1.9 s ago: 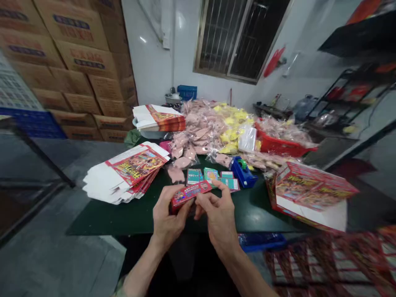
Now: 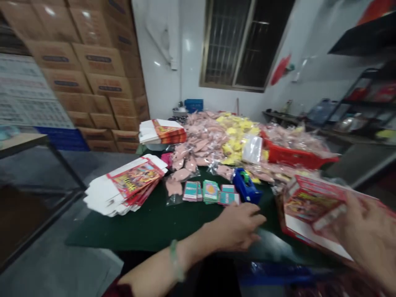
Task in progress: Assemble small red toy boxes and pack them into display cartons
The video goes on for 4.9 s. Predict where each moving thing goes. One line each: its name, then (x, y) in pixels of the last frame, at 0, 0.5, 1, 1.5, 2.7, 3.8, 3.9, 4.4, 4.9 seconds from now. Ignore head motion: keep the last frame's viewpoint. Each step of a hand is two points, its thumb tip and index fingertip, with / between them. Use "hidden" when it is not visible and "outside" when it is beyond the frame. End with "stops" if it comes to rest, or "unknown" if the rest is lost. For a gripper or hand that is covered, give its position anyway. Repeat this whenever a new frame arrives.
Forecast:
red toy box: (131, 179) (128, 181) (157, 186) (196, 213) (193, 200) (188, 203) (188, 204) (190, 207) (191, 209)
left hand: (262, 239)/(267, 222) (134, 189)/(125, 177) (150, 197)/(140, 179) (184, 214)/(181, 210) (188, 209)/(186, 202) (177, 188)/(177, 181) (177, 187)/(178, 188) (179, 201)/(183, 196) (178, 205)/(187, 201)
right hand: (335, 206)/(342, 188) (139, 174)/(146, 166) (154, 170)/(155, 175) (221, 189)/(227, 184) (211, 198)/(208, 189) (209, 195)/(208, 182) (211, 193)/(207, 187) (208, 199)/(209, 194) (212, 205)/(206, 198)

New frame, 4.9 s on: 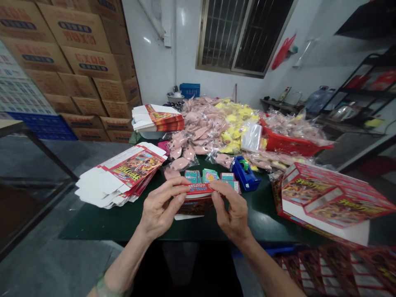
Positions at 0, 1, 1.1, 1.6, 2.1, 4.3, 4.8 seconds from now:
red toy box: (196, 200) (197, 193) (197, 193) (195, 193) (195, 193) (190, 189) (192, 197)
left hand: (181, 197)/(190, 191) (189, 194)/(184, 179) (190, 194)/(185, 181) (189, 192)/(184, 178) (188, 191)/(185, 177) (187, 197)/(185, 182) unknown
right hand: (217, 196)/(211, 189) (257, 176)/(257, 177) (254, 172)/(255, 174) (260, 173)/(259, 173) (249, 188)/(249, 192) (201, 165)/(198, 147) unknown

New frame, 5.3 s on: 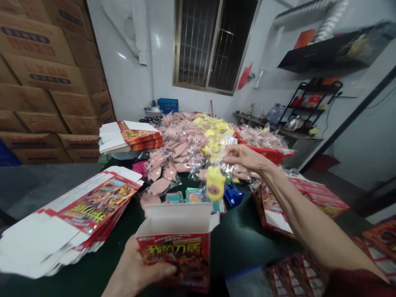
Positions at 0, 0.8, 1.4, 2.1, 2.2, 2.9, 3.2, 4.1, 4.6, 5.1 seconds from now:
red toy box: (176, 252) (183, 248) (185, 259) (174, 267) (173, 269) (150, 286) outside outside outside outside
yellow toy in clear bag: (214, 182) (210, 214) (238, 217) (184, 240) (179, 242) outside outside (67, 293) (86, 277) (90, 273)
bunch of picture cards: hidden hidden hidden hidden hidden hidden hidden (180, 207) (194, 199) (198, 197)
left hand: (176, 266)/(177, 236) (166, 252)/(173, 238) (181, 279)/(179, 250) (168, 295)/(169, 260) outside/(168, 264) outside/(142, 287) outside outside outside outside
right hand: (222, 161)/(227, 162) (207, 213)/(206, 208) (235, 219)/(227, 213) (186, 238)/(185, 233) (185, 237)/(182, 236) outside (184, 225)/(177, 220) (174, 217)/(176, 222) (187, 188)/(192, 193) (202, 191)/(195, 188)

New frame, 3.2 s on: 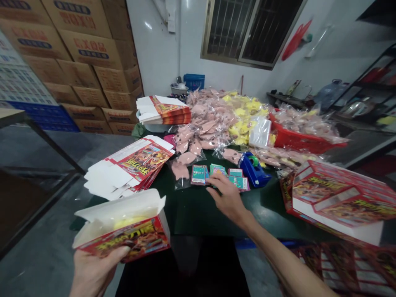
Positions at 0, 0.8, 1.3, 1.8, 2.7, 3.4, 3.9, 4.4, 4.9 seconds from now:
red toy box: (126, 232) (131, 225) (139, 220) (143, 219) (146, 217) (168, 219) (202, 217) (204, 217) (205, 199)
yellow toy in clear bag: (128, 222) (131, 211) (141, 205) (143, 204) (147, 202) (169, 205) (197, 202) (201, 198) (203, 195)
bunch of picture cards: hidden (204, 176) (220, 171) (222, 171) (221, 171) (235, 158) (226, 184) (229, 170) (221, 175)
left hand: (131, 241)/(116, 229) (132, 235)/(120, 225) (144, 233)/(132, 217) (145, 232)/(135, 220) (148, 225)/(139, 216) (163, 228)/(157, 218) (196, 226)/(194, 208) (200, 223)/(198, 206) (205, 211)/(200, 197)
right hand: (211, 188)/(205, 183) (199, 183)/(200, 188) (215, 160)/(218, 166) (227, 165)/(220, 163) (219, 181)/(223, 175) (244, 161)/(245, 155) (245, 178)/(247, 159) (247, 172)/(260, 160) (212, 204)/(214, 180)

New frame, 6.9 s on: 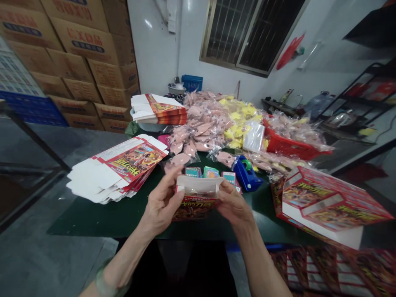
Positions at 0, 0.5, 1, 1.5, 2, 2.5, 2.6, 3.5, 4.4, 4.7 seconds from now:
left hand: (184, 191)/(180, 167) (184, 190)/(183, 190) (190, 192)/(192, 188) (186, 195)/(194, 191) (187, 196)/(194, 194) (194, 212)/(189, 189) (191, 206)/(190, 195) (192, 199)/(185, 188) stops
right hand: (218, 193)/(213, 184) (220, 197)/(212, 196) (213, 195)/(209, 188) (215, 196)/(210, 193) (214, 202)/(208, 198) (204, 213)/(209, 198) (203, 211)/(206, 200) (259, 168)/(257, 169) (259, 181)/(258, 182) (240, 201)/(238, 207)

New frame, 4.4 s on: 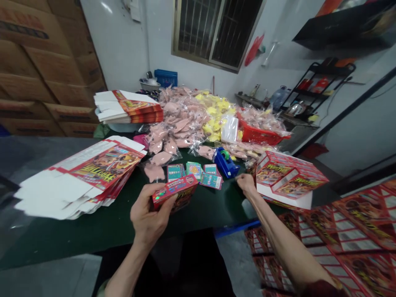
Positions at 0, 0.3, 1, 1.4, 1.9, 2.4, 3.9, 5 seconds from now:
red toy box: (176, 194) (174, 196) (175, 197) (174, 195) (296, 178) (276, 175) (275, 180) (275, 180)
red toy box: (93, 169) (93, 169) (93, 169) (93, 169) (93, 169) (93, 169) (144, 189) (177, 189)
left hand: (172, 196)/(164, 188) (173, 198)/(163, 188) (171, 203)/(182, 191) (171, 191)/(169, 174) (288, 178)/(296, 166) (278, 166)/(281, 160) (133, 193)/(107, 168) (169, 186)/(160, 170)
right hand: (236, 170)/(236, 171) (220, 190)/(218, 195) (181, 196)/(185, 213) (213, 210)/(212, 211) (262, 198)/(262, 191) (264, 199)/(262, 192) (138, 170)/(148, 176) (198, 181)/(191, 175)

